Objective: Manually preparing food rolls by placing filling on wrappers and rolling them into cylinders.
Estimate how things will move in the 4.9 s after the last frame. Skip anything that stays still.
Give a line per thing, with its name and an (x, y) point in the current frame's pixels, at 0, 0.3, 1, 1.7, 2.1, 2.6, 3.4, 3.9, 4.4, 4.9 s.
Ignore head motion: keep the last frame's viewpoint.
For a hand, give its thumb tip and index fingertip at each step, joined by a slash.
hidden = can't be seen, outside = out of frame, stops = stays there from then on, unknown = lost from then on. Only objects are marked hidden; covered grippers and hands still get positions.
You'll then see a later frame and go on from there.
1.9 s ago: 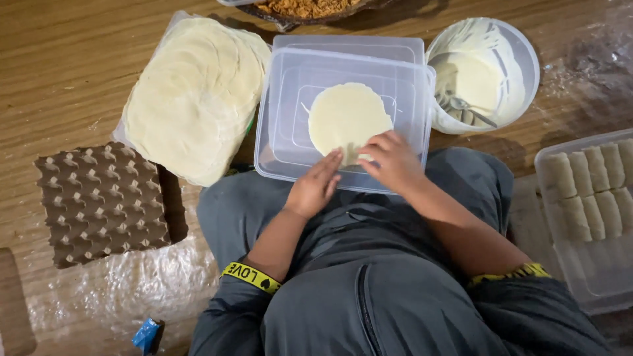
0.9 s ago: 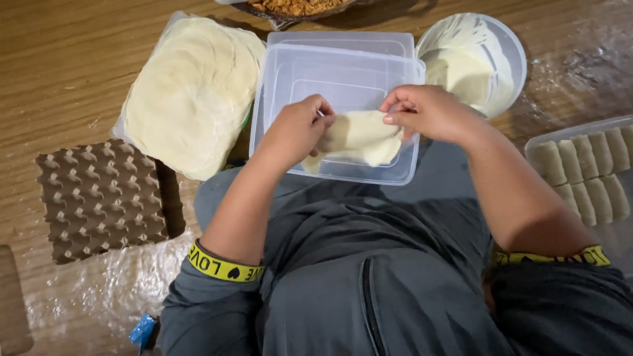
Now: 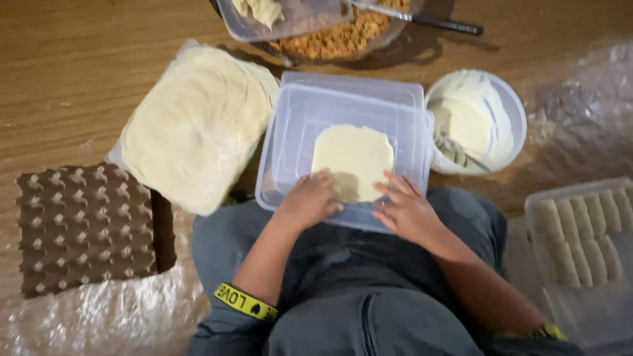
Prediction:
portion of orange shredded filling: hidden hidden hidden (358, 57) (348, 165) (354, 165) (349, 165) stops
metal spoon: (465, 155) (465, 155) (465, 155) (465, 155) (465, 155) (465, 155) (465, 148) (466, 144) (462, 152) (452, 148)
left hand: (341, 205)/(334, 196) (306, 129)/(282, 112) (286, 109)/(275, 95) (288, 116)/(279, 103) (329, 154)/(327, 141) (343, 164)/(341, 159) (337, 159)/(336, 137) (342, 145)/(336, 128) (333, 129)/(329, 123) (323, 130)/(320, 124)
right hand: (374, 213)/(378, 205) (374, 104)/(374, 101) (345, 32)/(350, 26) (353, 59)/(353, 54) (348, 167)/(343, 149) (357, 157)/(355, 153) (392, 42)/(396, 46) (473, 147)/(478, 148) (464, 155)/(461, 156) (462, 160)/(461, 151)

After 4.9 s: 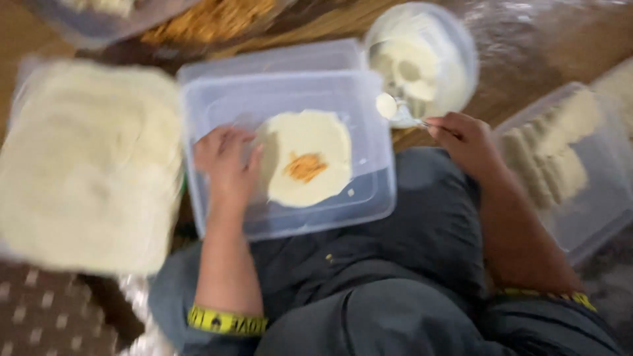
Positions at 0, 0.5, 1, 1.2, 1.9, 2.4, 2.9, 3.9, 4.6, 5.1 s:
round pale dough wrapper: (304, 157) (304, 157) (302, 156) (302, 150) (300, 149) (311, 153) (303, 151) (303, 135) stops
metal spoon: (415, 121) (414, 103) (417, 94) stops
left hand: (259, 149)/(252, 144) (282, 193)/(272, 189) (296, 201)/(289, 197) (287, 175)/(281, 173) (272, 201)/(265, 189) (293, 203)/(295, 192) (300, 204)/(295, 175) (286, 156)/(281, 145) (292, 148)/(287, 132) (319, 156)/(311, 131)
right hand: (431, 134)/(428, 123) (424, 121)/(419, 113) (342, 185)/(341, 169) (323, 170)/(317, 164) (292, 193)/(281, 185) (345, 178)/(341, 173) (310, 192)/(303, 184) (317, 150)/(312, 142) (320, 140)/(315, 126) (333, 144)/(332, 115)

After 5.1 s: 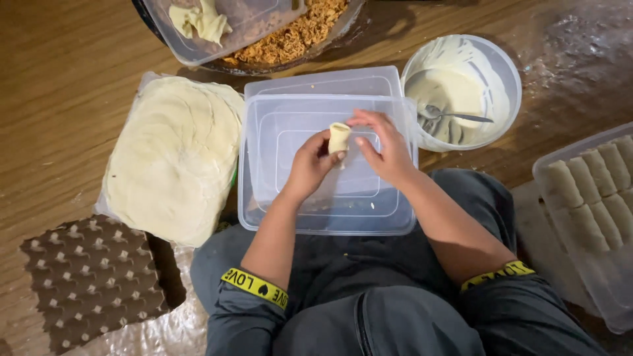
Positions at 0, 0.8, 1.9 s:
round pale dough wrapper: (338, 140) (440, 183) hidden
left hand: (343, 157)/(339, 135) (402, 214)/(433, 175) (281, 158)/(281, 149)
right hand: (353, 146)/(354, 121) (451, 189)/(438, 160) outside

